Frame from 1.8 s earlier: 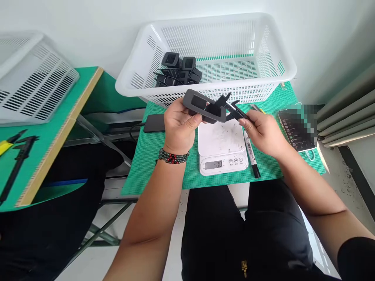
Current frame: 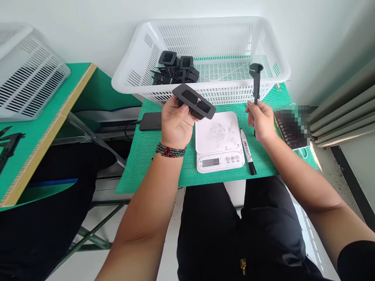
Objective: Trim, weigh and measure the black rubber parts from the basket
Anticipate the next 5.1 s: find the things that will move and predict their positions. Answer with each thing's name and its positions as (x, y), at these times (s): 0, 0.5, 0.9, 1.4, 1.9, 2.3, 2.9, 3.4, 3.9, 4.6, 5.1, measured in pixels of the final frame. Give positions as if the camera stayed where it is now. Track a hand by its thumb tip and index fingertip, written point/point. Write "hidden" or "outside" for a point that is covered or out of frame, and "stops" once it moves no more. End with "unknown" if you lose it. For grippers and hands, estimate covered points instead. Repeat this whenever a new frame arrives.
black rectangular rubber part: (194, 101) (194, 102) (194, 102) (194, 101) (193, 102) (192, 101) (223, 163) (237, 206) (260, 184) (248, 179) (247, 202)
black caliper: (256, 94) (269, 95) (268, 99) (260, 99) (258, 99) (258, 99) (262, 105) stops
small black cloth: hidden hidden hidden hidden hidden hidden (155, 161) (155, 161) (165, 152) (240, 181) (233, 217)
left hand: (185, 105)/(189, 100) (186, 106)/(189, 99) (186, 105)/(190, 100) (187, 105)/(190, 100) (187, 104)/(189, 100) (185, 103)/(188, 99) (230, 176)/(222, 152) (208, 197)/(213, 190) (165, 153)/(167, 153) (254, 191)/(259, 171) (253, 192)/(260, 192)
right hand: (246, 94)/(250, 112) (253, 93)/(258, 105) (258, 85)/(260, 105) (241, 95)/(253, 108) (244, 97)/(252, 106) (257, 90)/(261, 95) (229, 192)/(231, 179) (245, 198)/(239, 201) (275, 173)/(261, 169) (270, 185)/(241, 178) (265, 210)/(251, 217)

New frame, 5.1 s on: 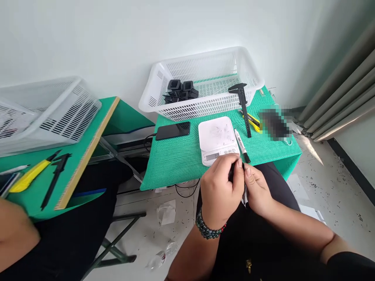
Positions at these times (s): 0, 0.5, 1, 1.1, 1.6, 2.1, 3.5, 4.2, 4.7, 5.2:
black rectangular rubber part: (236, 170) (224, 194) (220, 199) (222, 196) (238, 173) (234, 168) (244, 170) (256, 170) (254, 173) (248, 174)
small black cloth: (224, 176) (218, 203) (202, 195) (205, 193) (238, 189) (231, 187) (252, 184) (242, 183) (252, 168) (246, 171)
left hand: (238, 162)/(243, 162) (223, 164)/(222, 182) (209, 163)/(213, 183) (210, 164)/(213, 183) (224, 179)/(228, 193) (244, 184)/(234, 180) (252, 183)/(251, 185) (249, 173)/(249, 179) (250, 172)/(250, 172) (249, 184)/(252, 187)
right hand: (245, 169)/(241, 184) (214, 234)/(228, 207) (222, 213)/(224, 212) (220, 213)/(226, 211) (242, 159)/(239, 164) (240, 161)/(238, 165) (253, 157)/(243, 167) (261, 151)/(251, 166) (260, 154)/(248, 161) (254, 157)/(241, 163)

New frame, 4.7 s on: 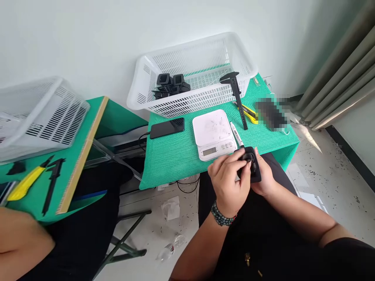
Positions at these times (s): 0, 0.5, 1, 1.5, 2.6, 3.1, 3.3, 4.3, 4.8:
black rectangular rubber part: (251, 165) (245, 166) (246, 159) (242, 167) (212, 161) (198, 158) (195, 155) (196, 154) (206, 158)
small black cloth: (248, 160) (242, 164) (236, 167) (180, 151) (170, 150) stops
white marker with black cap: (237, 136) (237, 136) (237, 136) (237, 136) (237, 136) (240, 137) (244, 149) (278, 173) (268, 179)
left hand: (246, 165)/(246, 165) (246, 176)/(249, 179) (231, 174)/(235, 177) (175, 159)/(178, 157) unknown
right hand: (255, 146)/(244, 154) (249, 149)/(238, 156) (249, 142)/(243, 151) (243, 149)/(237, 157) (243, 147)/(242, 146) (244, 145)/(235, 129) (243, 155)/(236, 136) (248, 158)/(240, 154) (239, 164)/(229, 162)

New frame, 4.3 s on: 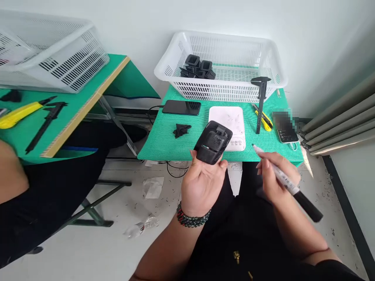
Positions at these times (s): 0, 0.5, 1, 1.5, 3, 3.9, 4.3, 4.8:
black rectangular rubber part: (213, 143) (219, 150) (223, 161) hidden (215, 170) (229, 156) (228, 159) (225, 156)
white marker with black cap: (287, 183) (277, 186) (295, 203) (302, 183) (287, 170) (260, 210) (258, 204) (264, 199)
left hand: (195, 149)/(201, 151) (200, 151)/(210, 154) (205, 157)/(215, 160) unknown
right hand: (261, 161)/(255, 156) (251, 164)/(244, 160) (259, 179)/(258, 175) (265, 162)/(262, 166) (262, 154)/(262, 159) (235, 187)/(232, 188) (231, 189)/(230, 191) (236, 186)/(235, 187)

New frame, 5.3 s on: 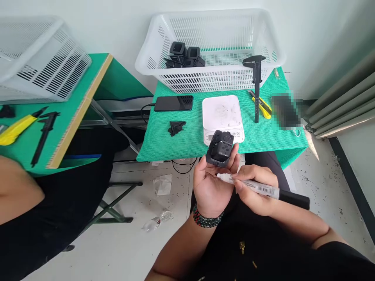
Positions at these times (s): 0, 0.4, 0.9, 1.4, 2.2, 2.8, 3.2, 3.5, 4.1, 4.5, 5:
black rectangular rubber part: (220, 149) (186, 108) hidden hidden hidden hidden hidden hidden hidden hidden hidden
black caliper: (257, 84) (257, 84) (257, 84) (257, 84) (257, 84) (257, 84) (257, 84) (267, 90) (255, 107) (253, 110) (254, 113)
white marker with black cap: (262, 190) (265, 148) (251, 147) (250, 149) (254, 147) (250, 131) (245, 118) stops
black rectangular rubber part: hidden hidden hidden hidden hidden hidden (185, 46) (180, 11) (182, 125) (196, 166) (198, 199)
left hand: (205, 152)/(222, 147) (176, 114)/(186, 110) unknown
right hand: (236, 184)/(234, 185) (257, 140)/(250, 135) (250, 142)/(242, 134) (248, 143)/(242, 135) (249, 142)/(245, 133) (253, 127)/(243, 119) (259, 130)/(255, 119) (250, 116)/(261, 102) (255, 126)/(255, 116) (255, 125)/(252, 119) (274, 112)/(293, 99)

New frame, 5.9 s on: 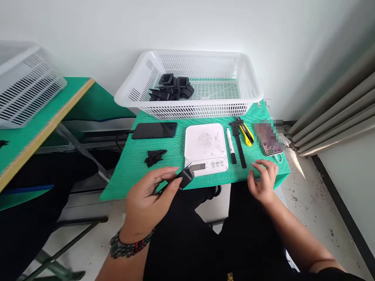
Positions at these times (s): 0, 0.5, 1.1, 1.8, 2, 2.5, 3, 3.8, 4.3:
black rectangular rubber part: (179, 180) (192, 171) (192, 176) (205, 167) (206, 168) (188, 164) (205, 127) stops
left hand: (178, 177)/(176, 170) (192, 170)/(191, 160) (194, 173)/(192, 165) (204, 163)/(201, 153) (208, 165)/(204, 155) (190, 170)/(185, 157) (208, 136)/(184, 110) (210, 133)/(196, 109) (205, 130)/(193, 108)
right hand: (252, 170)/(250, 163) (250, 163)/(247, 161) (249, 161)/(246, 160) (246, 158)/(245, 157) (248, 148)/(247, 147) (174, 177)/(181, 151) (205, 140)/(211, 115) (213, 133)/(210, 118) (211, 134)/(210, 115)

